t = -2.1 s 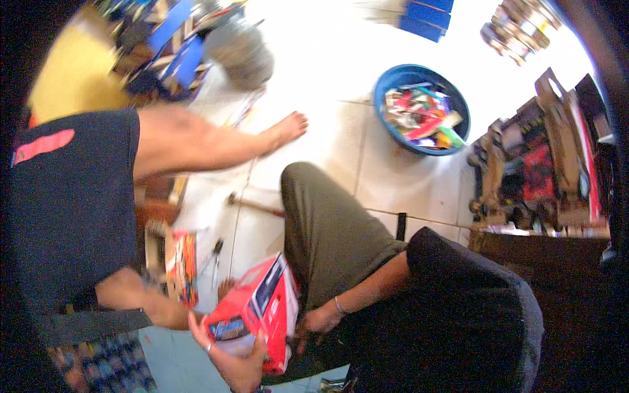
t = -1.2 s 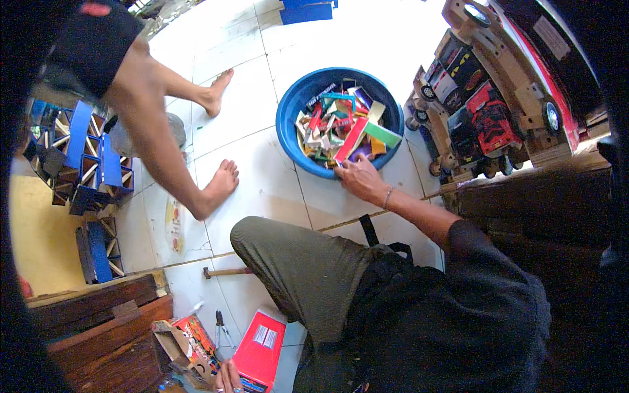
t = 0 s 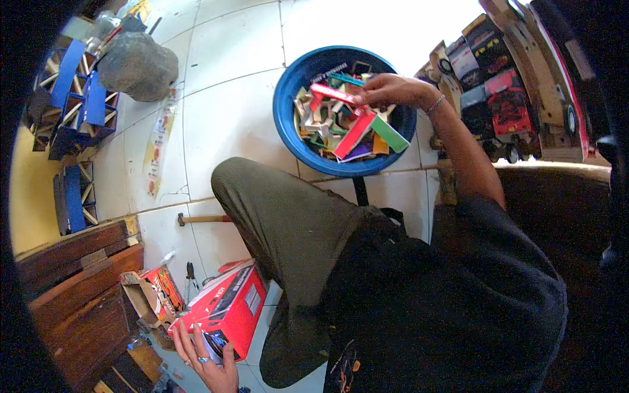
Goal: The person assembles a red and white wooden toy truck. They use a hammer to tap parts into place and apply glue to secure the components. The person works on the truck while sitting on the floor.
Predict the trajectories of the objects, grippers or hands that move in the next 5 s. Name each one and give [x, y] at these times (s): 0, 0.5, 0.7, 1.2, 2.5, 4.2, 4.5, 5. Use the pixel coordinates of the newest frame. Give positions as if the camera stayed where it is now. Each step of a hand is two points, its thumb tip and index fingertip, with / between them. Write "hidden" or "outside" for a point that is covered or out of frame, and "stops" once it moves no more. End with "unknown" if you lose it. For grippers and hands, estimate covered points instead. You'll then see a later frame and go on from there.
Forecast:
red and white wooden toy truck: [224, 312] [212, 340] [191, 333] [199, 341] [227, 322] [208, 330] stops
red BISMILLAH sign strip: [334, 94] [157, 343] [175, 383] [195, 366] [202, 354] stops
left hand: [231, 344]/[195, 326] [219, 353]/[176, 357] [220, 370]/[199, 373] [229, 353]/[211, 358] [227, 367]/[212, 373] [246, 343]/[234, 350] [247, 343]/[234, 352] [244, 350]/[229, 354]
right hand: [355, 100]/[365, 113] [188, 361]/[195, 352] [218, 385]/[215, 376] [201, 321]/[180, 318] [189, 359]/[191, 341] [200, 314]/[195, 305] [199, 313]/[196, 304] [193, 309]/[191, 303]

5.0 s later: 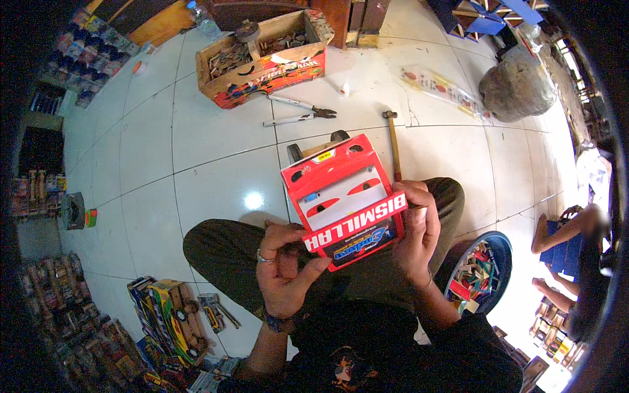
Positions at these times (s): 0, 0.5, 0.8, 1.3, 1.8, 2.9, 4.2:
left hand: [327, 264]/[297, 231] [329, 247]/[304, 228] [328, 252]/[301, 229] [329, 249]/[303, 230] [339, 258]/[297, 235] [321, 261]/[303, 242] [314, 253]/[300, 238]
right hand: [415, 207]/[399, 187] [405, 212]/[391, 184] [401, 211]/[388, 189] [401, 199]/[387, 188] [420, 212]/[394, 185] [408, 220]/[392, 190] [400, 207]/[389, 185]

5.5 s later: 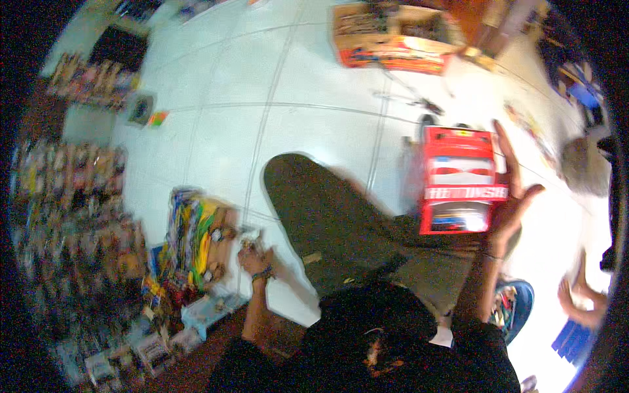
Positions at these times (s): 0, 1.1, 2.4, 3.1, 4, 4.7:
red BISMILLAH sign strip: [466, 193] [472, 199] [472, 203] [473, 203] [473, 209] [479, 206]
metal staple gun with yellow grip: [252, 242] [379, 224] [389, 220] [390, 222] [394, 224] [384, 224]
left hand: [271, 250]/[247, 241] [386, 246]/[383, 224] [396, 239]/[400, 213] [399, 242]/[403, 212] [409, 239]/[408, 219] [394, 242]/[393, 216]
right hand: [547, 191]/[497, 132] [512, 146]/[481, 129] [506, 155]/[487, 130] [508, 157]/[487, 132] [507, 162]/[486, 135] [511, 162]/[492, 135]

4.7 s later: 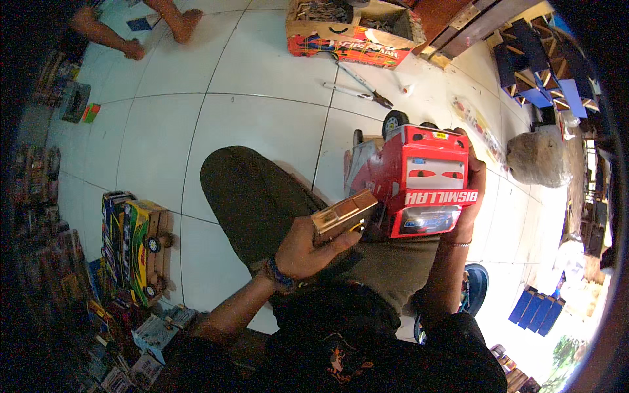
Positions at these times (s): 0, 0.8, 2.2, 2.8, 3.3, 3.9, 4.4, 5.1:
red and white wooden toy truck: [415, 179] [416, 177] [416, 176] [417, 180] [414, 173] [395, 140] [398, 150] [394, 129]
red BISMILLAH sign strip: [441, 197] [450, 195] [451, 193] [453, 197] [448, 187] [435, 129] [407, 120] [414, 93]
metal staple gun with yellow grip: [344, 220] [361, 217] [362, 215] [367, 218] [351, 211] [334, 190] [324, 92] [335, 51]
left hand: [357, 238]/[352, 211] [370, 236]/[370, 212] [381, 238]/[376, 212] [386, 235]/[383, 213] [364, 229]/[361, 207] [363, 212]/[347, 192] [358, 110]/[332, 110] [368, 59]/[345, 61]
right hand: [476, 156]/[456, 130] [477, 158]/[461, 135] [477, 161]/[461, 133] [478, 165]/[462, 135] [495, 147]/[462, 130] [456, 139]/[463, 156] [418, 177]/[393, 183] [416, 150]/[366, 150]

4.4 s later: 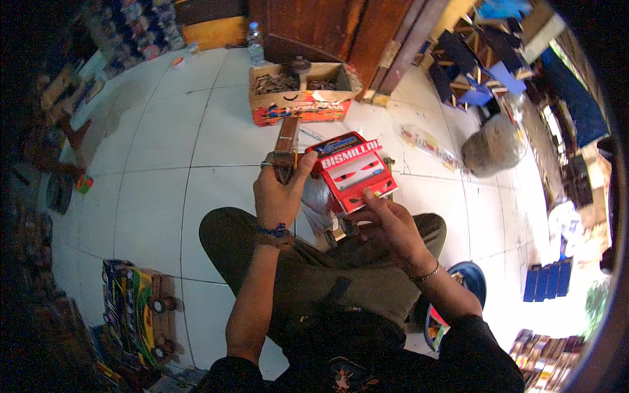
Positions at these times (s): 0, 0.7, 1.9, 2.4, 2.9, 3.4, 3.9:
red and white wooden toy truck: [349, 179] [342, 164] [343, 147] [340, 146] [350, 176] [350, 202] [357, 202]
red BISMILLAH sign strip: [350, 154] [350, 133] [353, 113] [349, 113] [354, 153] [354, 195] [360, 201]
metal staple gun with yellow grip: [286, 149] [288, 117] [291, 97] [289, 97] [295, 131] [289, 166] [289, 175]
left hand: [312, 156]/[295, 163] [311, 118]/[298, 123] [320, 96]/[308, 104] [317, 98]/[302, 105] [318, 139]/[307, 140] [318, 182]/[299, 167] [318, 194]/[295, 169]
right hand: [368, 193]/[354, 206] [356, 171]/[324, 184] [357, 136]/[333, 153] [354, 138]/[331, 154] [359, 195]/[332, 209] [371, 258]/[355, 269] [424, 161]/[377, 162]

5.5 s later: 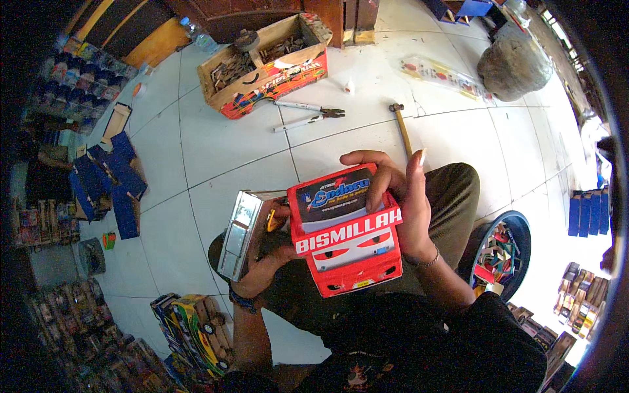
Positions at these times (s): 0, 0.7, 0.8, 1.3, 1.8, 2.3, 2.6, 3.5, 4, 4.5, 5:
red and white wooden toy truck: [347, 232] [347, 231] [347, 231] [345, 228] [345, 230] [345, 229] [345, 229] [350, 231] [360, 222] [350, 224] [358, 225]
red BISMILLAH sign strip: [348, 232] [350, 232] [350, 233] [346, 228] [347, 229] [347, 227] [347, 228] [355, 229] [384, 220] [376, 224] [384, 225]
metal staple gun with yellow grip: [248, 234] [251, 231] [249, 233] [243, 220] [251, 217] [251, 215] [252, 217] [257, 252] [283, 242] [287, 239] [292, 239]
left hand: [300, 252]/[268, 200] [290, 237]/[264, 195] [294, 243]/[268, 198] [295, 264]/[257, 204] [301, 248]/[268, 203] [300, 244]/[266, 199] [302, 247]/[271, 202] [248, 263]/[260, 249] [288, 261]/[296, 267] [293, 257]/[305, 257] [303, 253]/[308, 237]
right hand: [431, 151]/[372, 206] [428, 147]/[372, 207] [431, 153]/[370, 206] [432, 171]/[373, 206] [404, 172]/[372, 208] [388, 180]/[374, 206] [388, 180]/[373, 204] [409, 170]/[362, 167] [431, 157]/[380, 159] [376, 202]/[373, 176] [421, 176]/[379, 177]

